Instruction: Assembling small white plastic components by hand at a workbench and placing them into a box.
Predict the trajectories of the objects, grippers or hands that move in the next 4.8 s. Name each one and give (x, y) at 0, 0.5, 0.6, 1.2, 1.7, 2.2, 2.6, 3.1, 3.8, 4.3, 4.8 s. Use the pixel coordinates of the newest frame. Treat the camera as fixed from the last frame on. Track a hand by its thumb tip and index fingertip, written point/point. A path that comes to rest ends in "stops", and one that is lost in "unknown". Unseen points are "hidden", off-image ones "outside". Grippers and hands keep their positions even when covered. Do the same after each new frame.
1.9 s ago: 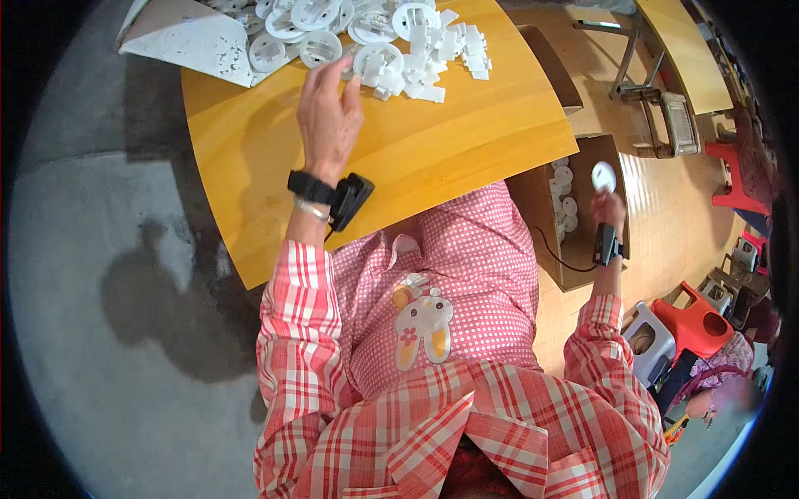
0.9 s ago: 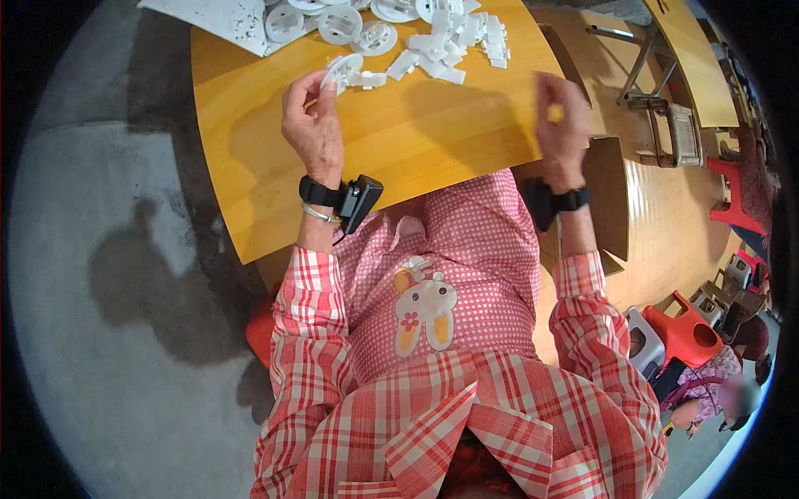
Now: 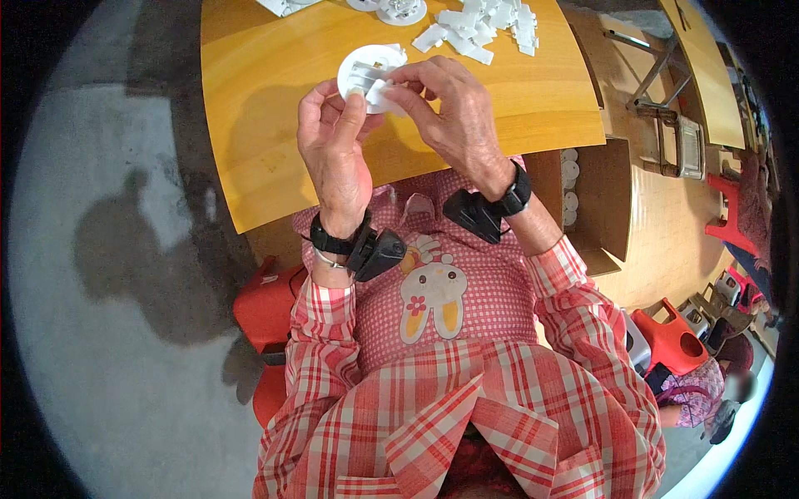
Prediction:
round white plastic battery housing: (371, 77) (393, 92) (395, 94) (407, 112) (420, 111) (415, 109) (401, 109) (416, 113) (407, 115) (419, 124) (422, 131)
small white battery cover: (388, 96) (420, 94) (421, 97) (421, 97) (408, 96) (417, 101) (449, 88) (424, 87) (393, 101) (399, 105) (394, 116)
left hand: (353, 94)/(345, 83) (353, 108)/(349, 82) (347, 109)/(346, 82) (362, 113)/(358, 84) (361, 113)/(359, 85) (360, 116)/(355, 88) (352, 117)/(348, 90) (362, 118)/(359, 88) (363, 119)/(359, 89) (368, 123)/(361, 91) (372, 117)/(367, 96)
right hand: (393, 97)/(397, 77) (426, 87)/(421, 84) (429, 90)/(424, 86) (428, 88)/(427, 80) (426, 94)/(422, 78) (430, 101)/(426, 80) (468, 97)/(456, 80) (446, 98)/(441, 75) (420, 89)/(416, 75) (422, 88)/(418, 75) (417, 106)/(414, 92)

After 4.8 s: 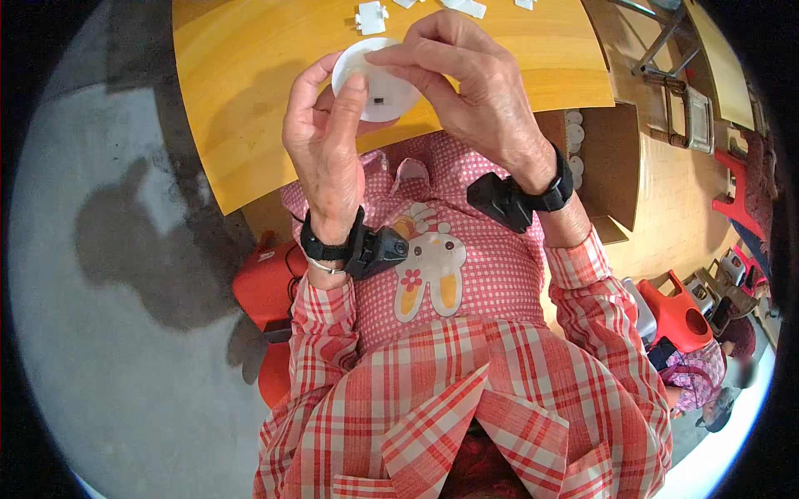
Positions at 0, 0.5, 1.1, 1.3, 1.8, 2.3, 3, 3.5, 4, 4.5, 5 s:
round white plastic battery housing: (376, 80) (372, 85) (365, 91) (374, 83) (373, 82) (384, 83) (429, 87) (473, 87) (619, 205) hidden hidden
small white battery cover: (377, 76) (374, 84) (368, 90) (374, 82) (373, 80) (384, 83) (429, 87) (473, 86) (619, 205) hidden hidden
round white plastic battery housing: hidden hidden hidden hidden hidden hidden hidden outside outside outside (344, 5)
left hand: (352, 80)/(347, 58) (356, 76)/(344, 63) (361, 72)/(346, 63) (357, 77)/(356, 67) (356, 77)/(351, 64) (376, 81)/(365, 63) (417, 92)/(411, 62) (448, 87)/(439, 63) (365, 3)/outside outside (345, 14)/outside
right hand: (402, 63)/(397, 48) (396, 84)/(403, 63) (393, 107)/(391, 72) (396, 89)/(397, 64) (392, 86)/(397, 61) (405, 87)/(409, 63) (443, 79)/(439, 72) (504, 78)/(494, 73) (582, 210)/(582, 216) (600, 165)/(597, 166) (481, 23)/(478, 14)

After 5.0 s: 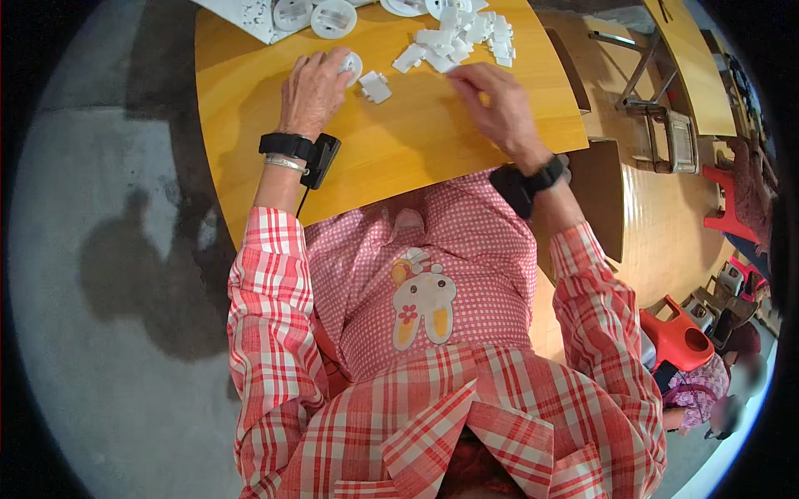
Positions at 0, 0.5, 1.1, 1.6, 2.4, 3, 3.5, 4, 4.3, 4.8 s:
round white plastic battery housing: (346, 67) (310, 108) (331, 119) (333, 129) (343, 131) (348, 129) (365, 129) (366, 135) (362, 140) (360, 143)
small white battery cover: (375, 86) (369, 87) (379, 95) (373, 95) (368, 88) (390, 102) (396, 103) (401, 110) (401, 117) (398, 118)
left hand: (347, 74)/(345, 49) (284, 112)/(298, 95) (313, 144)/(319, 102) (291, 135)/(338, 107) (301, 133)/(343, 112) (300, 129)/(347, 109) (321, 130)/(358, 111) (321, 134)/(360, 114) stops
right hand: (464, 82)/(462, 73) (395, 80)/(372, 70) (392, 101)/(378, 79) (391, 96)/(381, 79) (390, 78)/(384, 70) (398, 108)/(375, 79) (409, 99)/(401, 76) (406, 106)/(406, 80) (411, 110)/(400, 85) (406, 108)/(404, 94)

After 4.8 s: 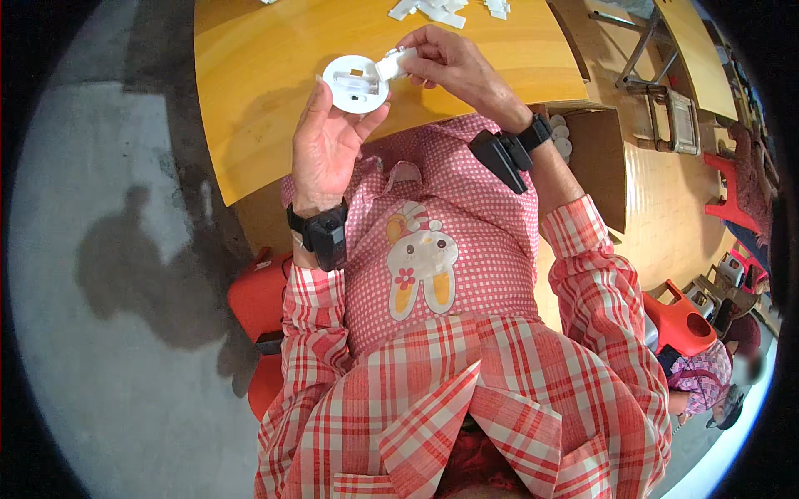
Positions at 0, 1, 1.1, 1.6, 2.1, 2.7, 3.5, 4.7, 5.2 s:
round white plastic battery housing: (355, 85) (330, 94) (329, 95) (324, 100) (328, 105) (368, 114) (375, 141) (391, 160) (390, 145)
small white battery cover: (396, 62) (395, 72) (394, 72) (393, 63) (388, 21) (382, 65) (382, 103) (400, 120) (400, 105)
small white battery cover: hidden (397, 73) (397, 73) (398, 62) (398, 47) stops
left hand: (313, 83)/(351, 70) (294, 95)/(321, 83) unknown
right hand: (404, 61)/(401, 49) (417, 79)/(415, 56) (410, 80)/(408, 57) (398, 72)/(399, 58) (405, 20)/(408, 16) (402, 50)/(397, 39) (411, 69)/(391, 58) (418, 109)/(390, 103) (410, 90)/(397, 77)

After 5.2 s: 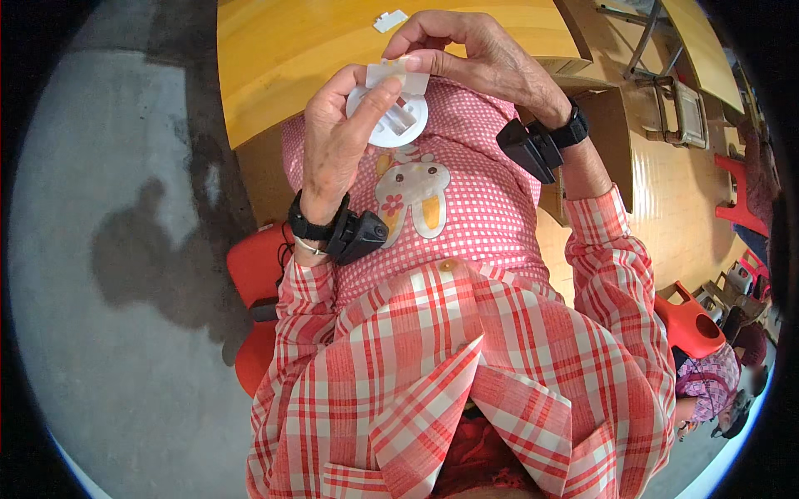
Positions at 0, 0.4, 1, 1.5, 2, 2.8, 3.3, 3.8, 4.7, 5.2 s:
round white plastic battery housing: (388, 116) (390, 118) (393, 108) (396, 75) (391, 67) (389, 76) (379, 77) (382, 76) (389, 67) (388, 76)
small white battery cover: (397, 79) (398, 80) (399, 60) (404, 63) (395, 67) (389, 74) (380, 76) (382, 75) (390, 66) (388, 75)
left hand: (392, 84)/(395, 83) (396, 83)/(400, 84) (362, 81)/(391, 78) (396, 104)/(372, 43) (397, 95)/(377, 44) (381, 85)/(378, 52) (364, 71)/(368, 55) (364, 74)/(365, 57) (377, 63)/(377, 45) (378, 68)/(376, 56)
right hand: (406, 64)/(395, 54) (409, 65)/(401, 59) (412, 60)/(401, 49) (422, 48)/(423, 40) (416, 51)/(423, 39) (409, 65)/(401, 45) (398, 78)/(405, 60) (398, 77)/(407, 61) (402, 78)/(410, 48) (404, 82)/(403, 62)

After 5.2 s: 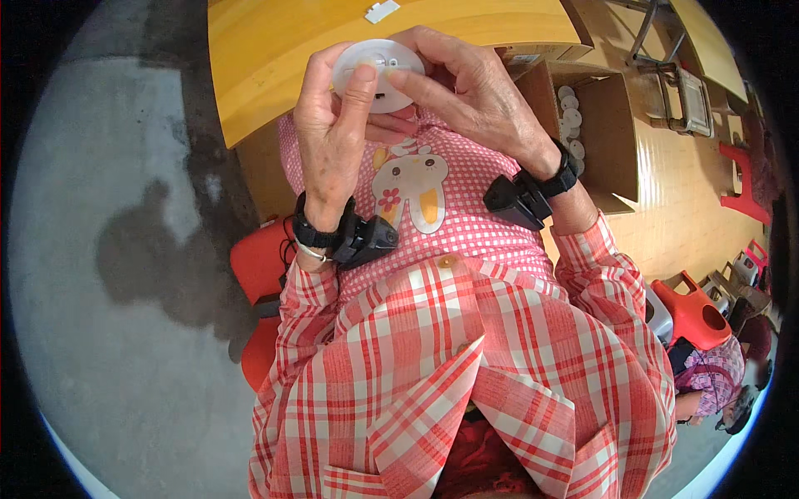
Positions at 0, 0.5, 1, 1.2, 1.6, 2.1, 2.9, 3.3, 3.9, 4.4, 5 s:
round white plastic battery housing: (378, 76) (378, 72) (382, 76) (386, 78) (388, 86) (383, 91) (389, 92) (391, 95) stops
small white battery cover: (378, 75) (378, 70) (382, 75) (386, 76) (389, 86) (384, 89) (389, 87) (391, 93) (392, 94) (389, 101) (392, 103)
left hand: (367, 68)/(366, 54) (320, 60)/(366, 50) (320, 66)/(379, 59) (324, 69)/(379, 58) (343, 79)/(387, 65) (344, 79)/(385, 73) (344, 75)/(387, 74) (348, 76)/(390, 76) (346, 79)/(389, 76) (342, 82)/(388, 81) (340, 82)/(386, 79)
right hand: (395, 82)/(394, 60) (409, 61)/(390, 41) (417, 64)/(401, 42) (419, 61)/(409, 36) (405, 84)/(405, 59) (419, 89)/(416, 70) (414, 71)/(421, 55) (414, 78)/(420, 59) (413, 78)/(420, 62) (414, 80)/(417, 68) (416, 78)/(420, 69)

